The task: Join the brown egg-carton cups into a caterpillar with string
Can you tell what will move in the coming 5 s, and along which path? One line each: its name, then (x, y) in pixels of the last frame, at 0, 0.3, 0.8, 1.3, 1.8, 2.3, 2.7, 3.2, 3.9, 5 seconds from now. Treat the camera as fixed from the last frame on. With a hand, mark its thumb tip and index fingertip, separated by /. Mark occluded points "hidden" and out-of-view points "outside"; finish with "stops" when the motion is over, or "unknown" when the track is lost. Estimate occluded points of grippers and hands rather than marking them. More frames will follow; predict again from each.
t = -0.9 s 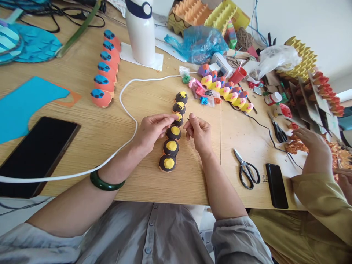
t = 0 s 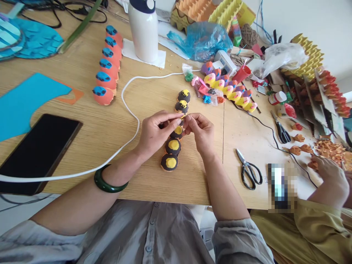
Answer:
left hand: (181, 120)/(184, 117) (176, 116)/(180, 115) (179, 118)/(182, 115) (186, 121)/(186, 121) (181, 118)/(181, 120) (182, 118)/(181, 122) (180, 120)/(181, 122) (180, 120)/(182, 121) (180, 119)/(181, 119) (174, 112)/(178, 122)
right hand: (186, 114)/(184, 121) (189, 112)/(188, 120) (184, 115)/(183, 125) (184, 115)/(182, 131) (187, 113)/(180, 128) (187, 112)/(181, 126) (185, 114)/(181, 128) (182, 116)/(180, 126) (185, 113)/(180, 128) (190, 111)/(187, 124)

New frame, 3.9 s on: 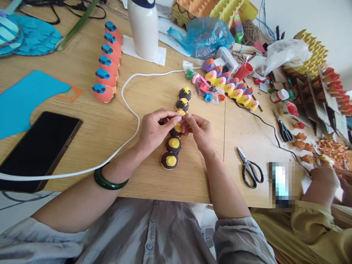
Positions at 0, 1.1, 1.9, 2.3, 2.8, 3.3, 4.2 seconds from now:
left hand: (181, 117)/(182, 117) (175, 110)/(179, 119) (181, 117)/(183, 117) (182, 121)/(185, 119) (179, 111)/(179, 118) (179, 109)/(179, 118) (183, 114)/(178, 124)
right hand: (186, 111)/(181, 125) (191, 108)/(188, 122) (190, 109)/(179, 126) (192, 108)/(179, 126) (196, 107)/(181, 121) (185, 114)/(183, 109) (182, 117)/(180, 115)

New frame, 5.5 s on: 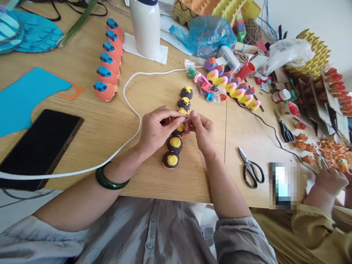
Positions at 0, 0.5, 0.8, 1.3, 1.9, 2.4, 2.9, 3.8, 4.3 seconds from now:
left hand: (185, 118)/(186, 119) (179, 112)/(182, 112) (179, 113)/(182, 113) (186, 118)/(187, 115) (187, 120)/(187, 119) (185, 117)/(186, 115) stops

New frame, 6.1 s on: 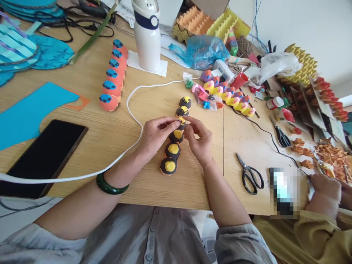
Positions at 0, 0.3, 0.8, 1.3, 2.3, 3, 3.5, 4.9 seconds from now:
left hand: (181, 121)/(181, 123) (178, 118)/(175, 128) (180, 119)/(178, 126) (179, 118)/(177, 125) (178, 120)/(181, 120) (177, 125)/(184, 115) stops
right hand: (187, 125)/(181, 120) (187, 124)/(181, 120) (186, 124)/(179, 121) (188, 122)/(181, 120) (183, 119)/(184, 125) (181, 120)/(183, 125) (182, 122)/(183, 128) (179, 124)/(182, 131)

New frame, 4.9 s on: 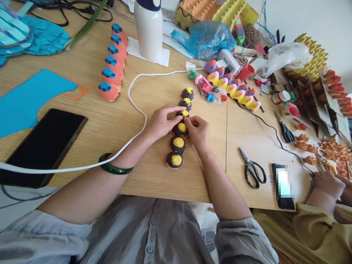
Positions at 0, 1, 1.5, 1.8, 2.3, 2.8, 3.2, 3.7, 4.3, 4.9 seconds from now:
small lump of dark clay: hidden hidden hidden hidden hidden (172, 116) (179, 115) (187, 114) stops
left hand: (181, 117)/(187, 109) (182, 119)/(187, 109) (184, 114)/(186, 109) (178, 112)/(182, 108) (181, 115)/(185, 109) (164, 84)/(186, 97) (171, 90)/(193, 99) (188, 112)/(187, 110) (188, 111)/(185, 111) (185, 110)/(187, 110)
right hand: (183, 116)/(185, 124) (185, 118)/(185, 125) (185, 116)/(185, 124) (193, 108)/(190, 122) (198, 108)/(193, 120) (195, 112)/(192, 108) (182, 119)/(180, 118) (191, 111)/(188, 114) stops

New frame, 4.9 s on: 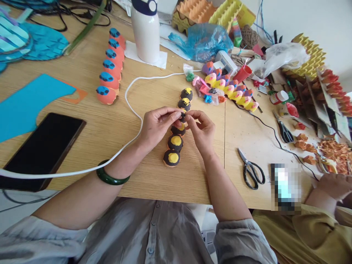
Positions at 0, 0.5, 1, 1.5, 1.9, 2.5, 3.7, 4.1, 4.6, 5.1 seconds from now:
small lump of dark clay: (183, 116) (183, 117) (183, 117) (176, 113) (177, 114) hidden hidden (165, 119) hidden hidden
left hand: (181, 112)/(183, 112) (184, 116)/(185, 113) (183, 114)/(183, 113) (176, 109)/(178, 108) (180, 111)/(179, 108) (178, 115)/(181, 114) (176, 109)/(178, 106) (174, 105)/(176, 101) (187, 121)/(187, 119) (182, 110)/(185, 115)
right hand: (185, 114)/(184, 116) (184, 117)/(183, 119) (185, 114)/(183, 118) (189, 111)/(187, 118) (195, 107)/(189, 121) (193, 108)/(189, 120) (193, 108)/(189, 120) (193, 108)/(191, 121) (188, 110)/(188, 126) (188, 110)/(183, 123)

